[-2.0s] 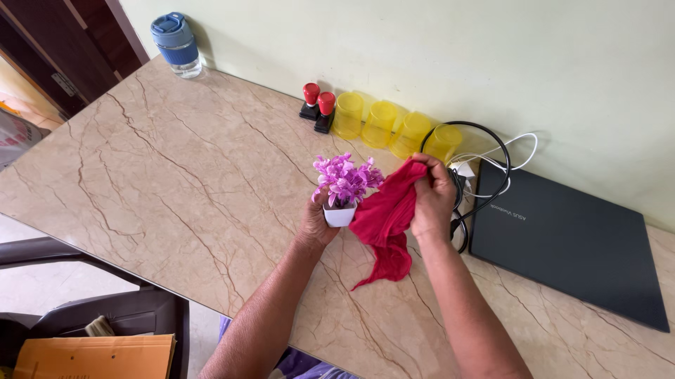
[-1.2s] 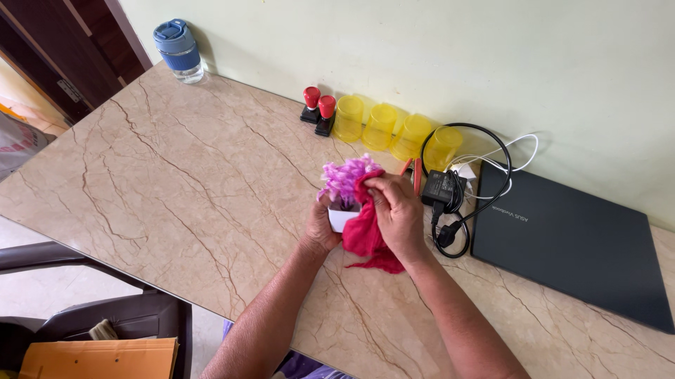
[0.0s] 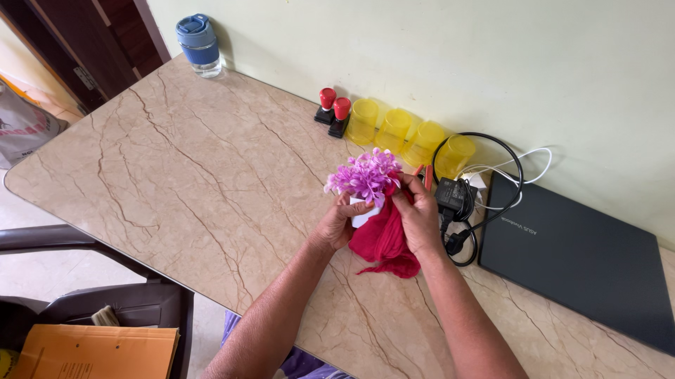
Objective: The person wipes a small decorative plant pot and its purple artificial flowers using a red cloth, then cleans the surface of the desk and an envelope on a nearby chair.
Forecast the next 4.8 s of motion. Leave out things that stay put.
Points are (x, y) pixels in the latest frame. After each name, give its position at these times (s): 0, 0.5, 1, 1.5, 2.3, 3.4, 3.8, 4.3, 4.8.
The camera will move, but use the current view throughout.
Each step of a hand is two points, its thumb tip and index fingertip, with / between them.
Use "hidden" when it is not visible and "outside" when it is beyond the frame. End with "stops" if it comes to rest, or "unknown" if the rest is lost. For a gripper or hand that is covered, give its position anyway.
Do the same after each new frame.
small white pot with purple artificial flowers: (364, 186) (362, 181) (354, 176) (362, 182) (369, 191) (369, 192) (363, 184) stops
red cloth: (384, 234) (368, 240) (367, 235) (376, 238) (404, 232) (398, 236) (398, 233) (394, 233) (391, 236)
left hand: (371, 205)/(370, 183) (372, 205)/(362, 179) (363, 198)/(355, 180) (371, 199)/(357, 176) (361, 209)/(355, 185) (362, 206)/(356, 185) (364, 204)/(351, 183) (374, 209)/(363, 182) (374, 220)/(371, 189)
right hand: (392, 190)/(390, 177) (362, 210)/(359, 201) (362, 205)/(360, 193) (379, 199)/(371, 186) (411, 182)/(405, 173) (392, 199)/(393, 187) (390, 198)/(393, 184) (386, 191)/(387, 180) (380, 193)/(384, 187)

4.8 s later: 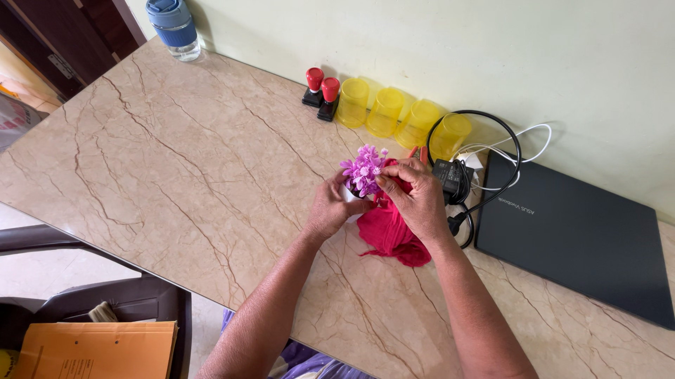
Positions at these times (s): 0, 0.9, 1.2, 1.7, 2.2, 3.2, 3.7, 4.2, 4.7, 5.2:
small white pot with purple artificial flowers: (362, 175) (350, 162) (350, 167) (327, 163) (325, 168) (330, 157) (326, 159) (331, 162) (341, 158) (333, 152)
red cloth: (389, 224) (392, 215) (363, 219) (373, 236) (355, 231) (383, 216) (358, 222) (353, 218) (355, 221) (366, 217)
left hand: (371, 208)/(368, 176) (326, 157)/(354, 170) (329, 162)/(355, 167) (317, 173)/(331, 168) (330, 182)/(335, 171) (320, 164)/(333, 164) (321, 165)/(329, 159) (326, 168)/(329, 162) (313, 163)/(336, 166) (317, 165)/(341, 167)
right hand: (377, 180)/(381, 174) (351, 212)/(337, 189) (360, 193)/(355, 174) (361, 205)/(365, 194) (353, 201)/(356, 187) (332, 195)/(337, 179) (340, 184)/(344, 172) (351, 181)/(353, 172) (343, 184)/(353, 174) (341, 186)/(346, 177)

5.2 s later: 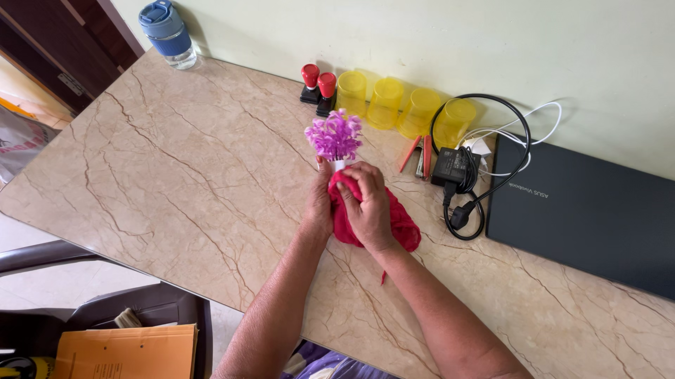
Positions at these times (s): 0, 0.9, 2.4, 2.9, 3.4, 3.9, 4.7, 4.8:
small white pot with purple artificial flowers: (336, 145) (343, 147) stops
left hand: (320, 160)/(345, 161) (323, 161)/(350, 164) (335, 163)/(355, 166) (327, 161)/(351, 167) (333, 158)/(355, 166) stops
right hand: (344, 182)/(349, 172) (350, 176)/(357, 168) (372, 170)/(375, 160) (364, 171)/(366, 161) (363, 170)/(366, 162) (358, 174)/(362, 164) (368, 166)/(373, 157) (360, 170)/(365, 161)

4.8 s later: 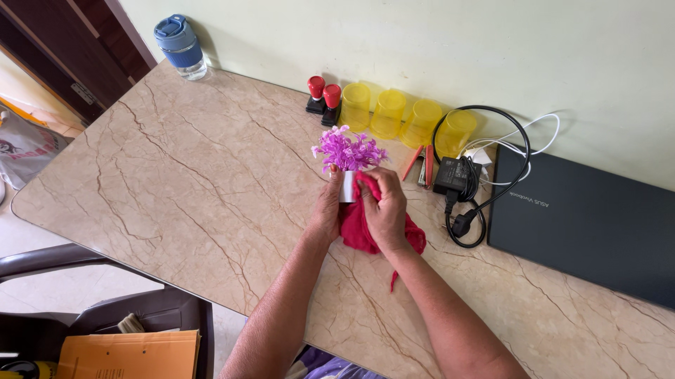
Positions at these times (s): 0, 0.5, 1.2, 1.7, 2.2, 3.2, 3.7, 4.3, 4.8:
small white pot with purple artificial flowers: (348, 160) (342, 159) (347, 162) (350, 163) (357, 166) (351, 166) (344, 167) (329, 177) (340, 171)
red cloth: (365, 220) (363, 221) (363, 222) (367, 218) (368, 219) (363, 226) (360, 231) (356, 237) (366, 232)
left hand: (333, 169)/(354, 177) (328, 166)/(350, 176) (338, 172)/(350, 175) (344, 177)/(350, 171) (340, 174)/(356, 175) (330, 172)/(347, 175) (322, 172)/(338, 175) (312, 182)/(332, 179) (323, 175)/(339, 171)
right hand: (361, 182)/(366, 174) (346, 189)/(352, 180) (355, 185)/(360, 176) (365, 176)/(370, 168) (368, 176)/(370, 169) (348, 194)/(354, 184) (350, 197)/(353, 187) (342, 206)/(343, 193) (341, 206)/(338, 190)

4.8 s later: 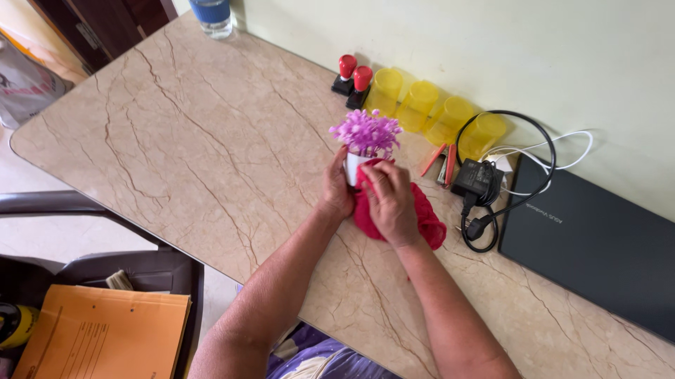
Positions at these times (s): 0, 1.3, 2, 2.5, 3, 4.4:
small white pot with purple artificial flowers: (364, 144) (374, 141) (376, 140) (376, 138) (372, 142) (370, 140)
red cloth: (388, 210) (410, 209) (389, 206) stops
left hand: (345, 146)/(362, 144) (349, 143)/(368, 143) (351, 142)/(373, 145) (365, 147)/(379, 148) (357, 146)/(373, 148) (345, 138)/(367, 141)
right hand: (365, 180)/(365, 163) (355, 187)/(355, 176) (375, 172)/(382, 161) (383, 168)/(389, 160) (373, 172)/(379, 162) (372, 173)/(379, 166)

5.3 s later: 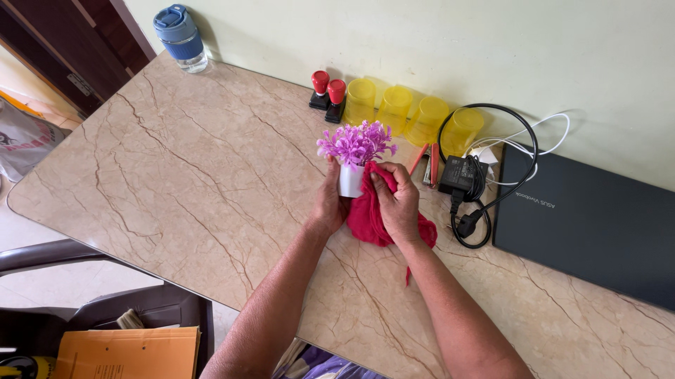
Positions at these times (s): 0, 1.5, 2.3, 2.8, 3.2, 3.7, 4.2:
small white pot with purple artificial flowers: (354, 155) (355, 180) (337, 166) (360, 158) (347, 144) (337, 142) (329, 145)
red cloth: (376, 213) (369, 225) (369, 213) stops
left hand: (330, 157)/(357, 157) (330, 171)/(348, 166) (319, 166)/(342, 159) (356, 191)/(362, 160) (340, 159)/(356, 159) (319, 156)/(347, 159) (335, 159)/(351, 160)
right hand: (371, 174)/(374, 169) (371, 196)/(357, 181) (373, 182)/(373, 168) (382, 173)/(389, 161) (364, 175)/(371, 167) (353, 182)/(360, 173) (357, 183)/(366, 175)

